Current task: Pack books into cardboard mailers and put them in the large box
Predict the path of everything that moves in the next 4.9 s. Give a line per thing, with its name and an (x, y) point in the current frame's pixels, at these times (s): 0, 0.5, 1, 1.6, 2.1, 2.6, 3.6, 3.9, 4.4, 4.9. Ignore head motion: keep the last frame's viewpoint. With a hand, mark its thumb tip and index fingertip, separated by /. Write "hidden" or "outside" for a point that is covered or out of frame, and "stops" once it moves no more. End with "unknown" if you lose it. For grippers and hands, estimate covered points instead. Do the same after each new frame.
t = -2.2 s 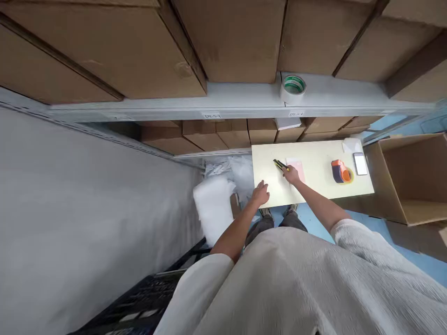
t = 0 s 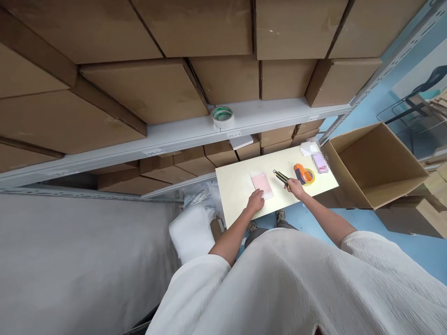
black and yellow utility knife: (282, 178) (298, 144) (288, 109) stops
pink book in white wrap: (262, 185) (261, 184) (261, 183) (262, 183) (261, 183) (261, 182) (246, 190) (246, 189) (240, 187) (227, 180)
left hand: (261, 199)/(263, 192) (265, 194)/(266, 191) (266, 193)/(267, 190) (265, 193)/(267, 189) (264, 194)/(264, 187) (266, 194)/(262, 189) (244, 198)/(241, 191) (244, 201)/(242, 193) (239, 199)/(237, 190) (233, 199)/(230, 188)
right hand: (285, 179)/(286, 184) (304, 146)/(298, 148) (294, 114)/(290, 109) (287, 117)/(281, 115) (273, 182)/(269, 180) (266, 182)/(266, 183) (257, 192)/(256, 190) (256, 192)/(255, 188) (249, 188)/(248, 187) (236, 183)/(235, 181)

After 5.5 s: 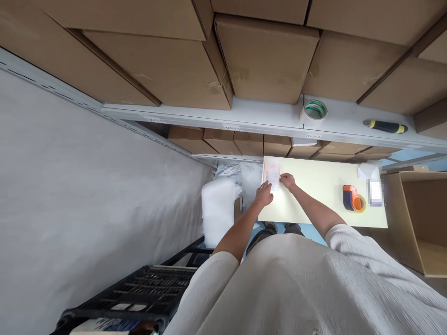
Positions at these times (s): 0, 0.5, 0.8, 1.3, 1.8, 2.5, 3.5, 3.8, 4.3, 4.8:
left hand: (271, 195)/(273, 184) (272, 196)/(273, 187) (277, 199)/(280, 190) (271, 211)/(268, 200) (268, 279)/(258, 269) outside outside outside outside outside
right hand: (281, 180)/(280, 176) (291, 188)/(291, 186) (305, 197)/(305, 195) (292, 196)/(290, 193) (273, 255)/(270, 251) outside outside outside outside outside

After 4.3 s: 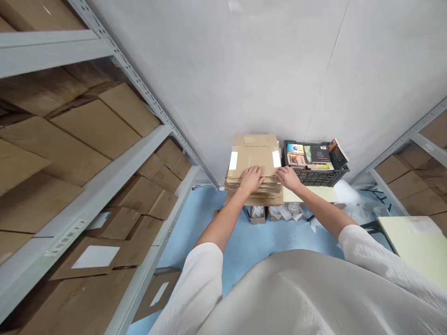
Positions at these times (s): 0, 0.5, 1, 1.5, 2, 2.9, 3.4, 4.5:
cardboard mailer with white labels: (255, 157) (259, 157) (295, 155) (383, 188) outside outside (442, 253) (434, 255)
left hand: (264, 178)/(263, 168) (266, 175)/(273, 167) (300, 176)/(309, 168) (383, 210)/(395, 209) (439, 261)/outside (418, 238)/(426, 247) (405, 233)/(411, 236) (406, 232)/(413, 230)
right hand: (276, 175)/(275, 174) (277, 174)/(272, 166) (314, 176)/(308, 167) (397, 219)/(392, 206) outside (414, 249)/(415, 250) (441, 273)/(440, 270) outside

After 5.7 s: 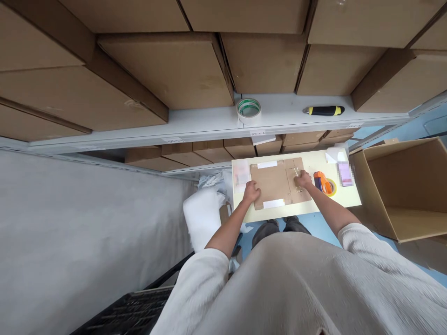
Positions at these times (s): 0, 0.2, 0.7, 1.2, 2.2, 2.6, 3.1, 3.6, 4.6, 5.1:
cardboard mailer with white labels: (279, 183) (278, 184) (276, 174) (281, 171) (280, 178) (281, 177) (284, 182) (280, 183) (282, 182) (287, 181)
left hand: (257, 190)/(257, 183) (256, 188)/(252, 180) (251, 179)/(250, 178) (260, 181)/(254, 169) (265, 182)/(255, 165) (266, 179)/(263, 167) (268, 184)/(265, 170) (264, 185)/(261, 170) (277, 190)/(279, 180) (278, 189)/(279, 178)
right hand: (295, 179)/(299, 173) (295, 177)/(301, 171) (299, 169)/(307, 163) unknown

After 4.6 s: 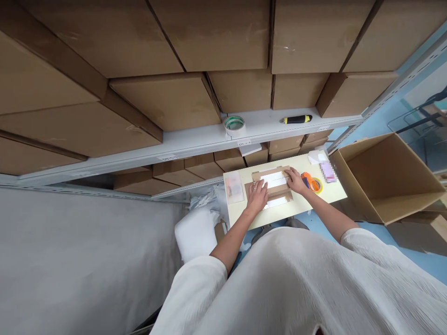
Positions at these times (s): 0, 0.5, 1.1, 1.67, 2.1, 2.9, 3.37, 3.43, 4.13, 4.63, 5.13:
orange and blue tape dispenser: (311, 183) (311, 182) (312, 182) (301, 164) (279, 169) (285, 170) (285, 171) (284, 171) (281, 172) (276, 174) (275, 174)
left hand: (268, 192)/(269, 183) (269, 191)/(269, 182) (270, 191)/(269, 182) (268, 192)/(268, 181) (267, 192)/(269, 181) (270, 172)/(267, 170) (274, 172)/(267, 170) (272, 173)/(266, 170) (246, 182)/(235, 180) (246, 187)/(238, 185) (255, 185)/(250, 183)
right hand: (288, 180)/(284, 171) (307, 185)/(310, 184) (305, 186)/(306, 183) (308, 168)/(303, 167) (283, 179)/(282, 170) (290, 179)/(289, 170) (290, 179)/(288, 170) (290, 179)/(288, 171) (292, 177)/(287, 170) (287, 178)/(283, 172) (285, 178)/(282, 171)

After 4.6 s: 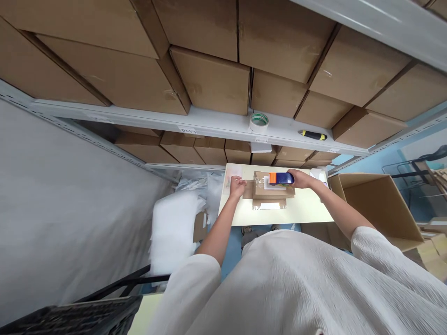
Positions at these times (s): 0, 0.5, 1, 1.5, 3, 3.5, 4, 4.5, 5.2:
orange and blue tape dispenser: (281, 179) (280, 179) (279, 179) (280, 180) (314, 186) (304, 187) (309, 187) (300, 184) hidden
left hand: (246, 183)/(240, 179) (255, 184)/(250, 181) (253, 189)/(254, 184) (263, 189)/(261, 173) (262, 194)/(259, 174) (279, 195)/(274, 175) stops
right hand: (289, 186)/(287, 179) (287, 186)/(285, 178) (287, 186)/(286, 179) (289, 186)/(286, 179) (325, 192)/(319, 185) (316, 193)/(309, 186) (317, 194)/(314, 187) (309, 189)/(302, 181) unknown

